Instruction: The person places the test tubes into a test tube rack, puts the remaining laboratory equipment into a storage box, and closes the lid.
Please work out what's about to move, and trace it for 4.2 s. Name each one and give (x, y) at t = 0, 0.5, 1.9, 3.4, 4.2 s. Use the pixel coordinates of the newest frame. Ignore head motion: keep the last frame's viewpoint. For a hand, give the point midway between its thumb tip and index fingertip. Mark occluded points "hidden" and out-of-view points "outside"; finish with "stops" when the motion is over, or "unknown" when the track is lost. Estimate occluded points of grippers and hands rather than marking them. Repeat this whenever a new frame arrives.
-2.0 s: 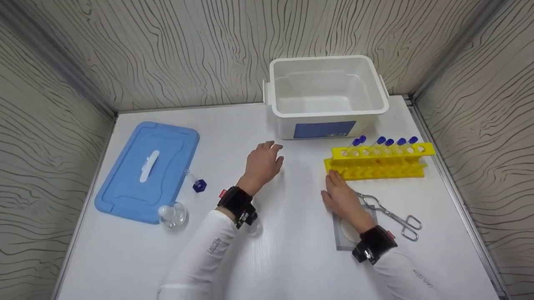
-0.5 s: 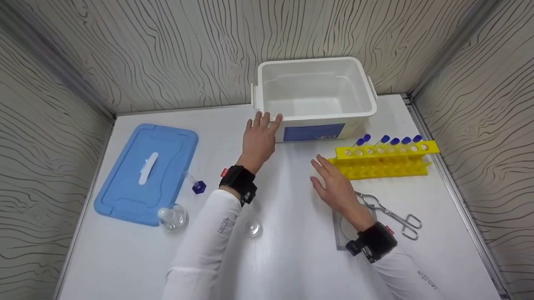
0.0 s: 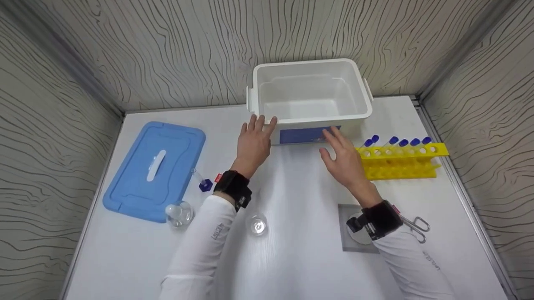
white plastic storage box: (310, 101) (303, 103) (282, 109) (277, 112) (274, 122)
left hand: (278, 135) (272, 138) (248, 144) (228, 128) (224, 140)
right hand: (329, 147) (341, 131) (334, 129) (340, 123) (340, 134)

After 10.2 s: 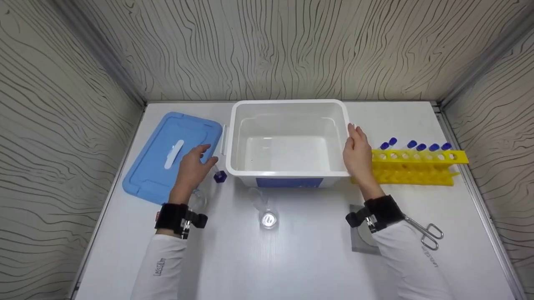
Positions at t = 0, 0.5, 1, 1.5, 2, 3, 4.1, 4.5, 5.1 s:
graduated cylinder with blue base: (216, 171) (215, 170) (214, 171) (204, 154) (203, 132) (253, 134) (256, 148) stops
left hand: (220, 158) (222, 166) (220, 169) (208, 152) (209, 128) (265, 128) (262, 147) (260, 146) (262, 141)

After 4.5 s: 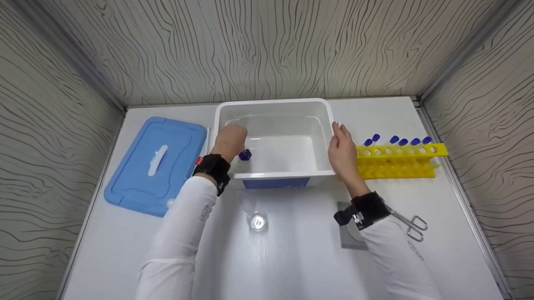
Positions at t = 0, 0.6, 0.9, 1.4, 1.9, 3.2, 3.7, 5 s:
glass alcohol lamp with white cap: (172, 204) (172, 204) (172, 204) (172, 204) (172, 204) (184, 204) (190, 191) (187, 182)
left hand: (245, 148) (248, 143) (248, 133) (207, 135) (191, 172) (193, 206) (200, 194) (197, 182)

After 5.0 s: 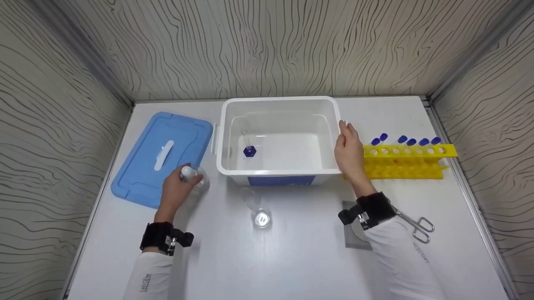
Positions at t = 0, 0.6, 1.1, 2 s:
glass alcohol lamp with white cap: (193, 178) (178, 159) (187, 132) (254, 138)
left hand: (202, 177) (189, 158) (200, 133) (268, 143)

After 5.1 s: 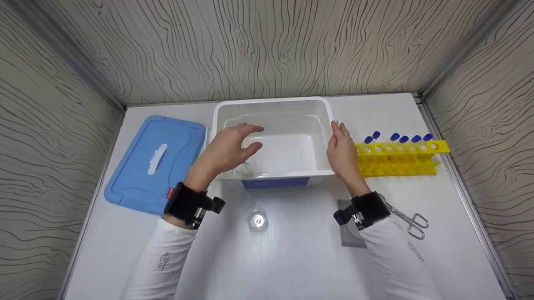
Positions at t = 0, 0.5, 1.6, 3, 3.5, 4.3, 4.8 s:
small glass beaker: (258, 220) (258, 220) (260, 221) (266, 220) (274, 206) (273, 146) (272, 142)
left hand: (270, 145) (281, 180) (275, 230) (277, 226) (286, 213) (285, 152) (284, 147)

